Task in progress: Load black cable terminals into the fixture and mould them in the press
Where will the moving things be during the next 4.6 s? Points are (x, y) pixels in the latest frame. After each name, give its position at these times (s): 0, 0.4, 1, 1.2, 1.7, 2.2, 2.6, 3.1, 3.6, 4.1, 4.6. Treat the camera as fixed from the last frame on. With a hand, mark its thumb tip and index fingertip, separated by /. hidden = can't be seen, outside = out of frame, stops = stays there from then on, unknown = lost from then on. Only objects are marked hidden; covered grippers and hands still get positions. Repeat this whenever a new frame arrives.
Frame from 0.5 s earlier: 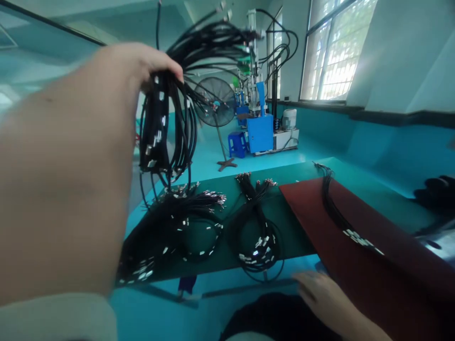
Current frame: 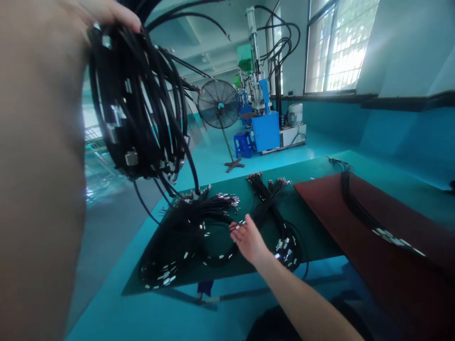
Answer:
large bundle of black cables: (232, 168) (252, 194) (271, 218) (274, 222) (267, 223) (268, 225) (268, 227) (266, 227) (276, 223) stops
small bunch of black cables with metal terminals: hidden hidden hidden hidden hidden hidden hidden hidden (244, 192) (236, 195) (234, 189)
right hand: (248, 215)/(240, 223) (256, 191)/(252, 187) (280, 207)/(278, 208) (284, 212)/(284, 207) (290, 219)/(286, 210) (424, 310)/(397, 284) (437, 336)/(410, 311) (434, 334)/(412, 318) (435, 334)/(414, 319) (437, 338)/(414, 321) (328, 280)/(307, 260)

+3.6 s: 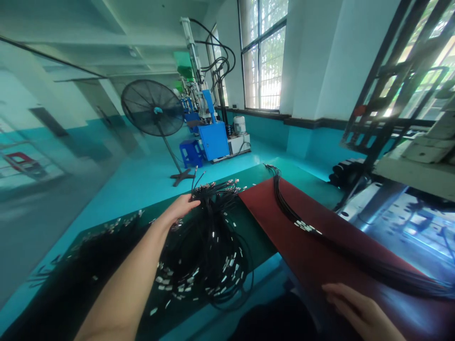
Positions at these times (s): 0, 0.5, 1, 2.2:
small bunch of black cables with metal terminals: (181, 213) (169, 219) (167, 213) (128, 201)
left hand: (200, 202)/(194, 204) (196, 203)/(193, 197) (192, 196)/(189, 193) (139, 169)/(129, 171)
right hand: (330, 298)/(321, 289) (331, 300)/(321, 291) (263, 290)/(245, 276) (202, 266)/(200, 242)

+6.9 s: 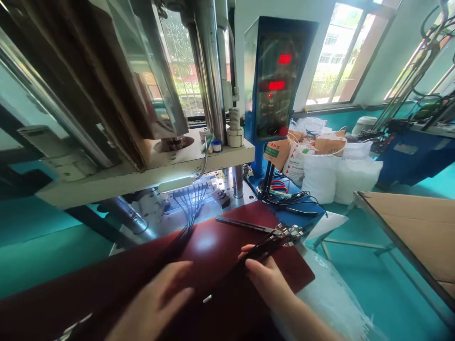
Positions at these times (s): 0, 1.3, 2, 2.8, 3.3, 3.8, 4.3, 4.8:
small bunch of black cables with metal terminals: (252, 258) (215, 239) (215, 235) (229, 248) (236, 244) (243, 245) (239, 244) (235, 243)
right hand: (248, 261)/(246, 249) (235, 225)/(230, 217) (250, 254)/(247, 257) (246, 229)/(239, 225) (245, 233)/(239, 231) (258, 224)/(254, 225) (254, 228)/(245, 226) (257, 227)/(248, 225)

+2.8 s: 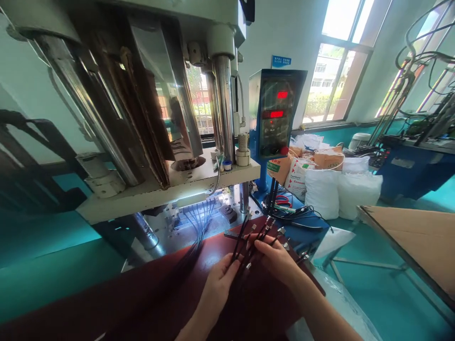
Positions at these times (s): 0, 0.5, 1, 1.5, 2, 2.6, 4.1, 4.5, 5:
small bunch of black cables with metal terminals: (240, 260) (247, 257) (253, 258) (250, 257) (245, 256) (245, 254) (252, 249) (254, 245) (227, 250)
left hand: (242, 259)/(246, 260) (249, 253)/(253, 250) (249, 260)/(252, 265) (250, 256)/(249, 267) (251, 256)/(247, 266) (250, 255)/(248, 265) (254, 249)/(253, 252) (259, 252)/(260, 255) (233, 253)/(237, 262)
right hand: (256, 241)/(249, 238) (255, 245)/(248, 244) (267, 237)/(262, 238) (263, 241)/(254, 239) (266, 240)/(256, 239) (270, 237)/(268, 241) (273, 269)/(267, 264) (269, 256)/(266, 247) (269, 208)/(258, 201)

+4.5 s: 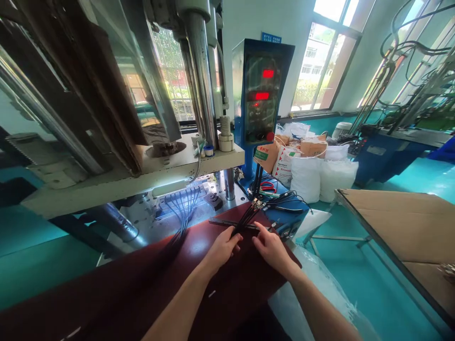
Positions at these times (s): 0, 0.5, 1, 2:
small bunch of black cables with metal terminals: (238, 229) (207, 235) (150, 240) (157, 238)
left hand: (243, 235)/(244, 238) (214, 237)/(219, 246) (169, 234)/(179, 236) (179, 232)/(184, 230)
right hand: (253, 238)/(250, 230) (250, 192)/(239, 186) (166, 184)/(185, 193) (177, 186)/(175, 199)

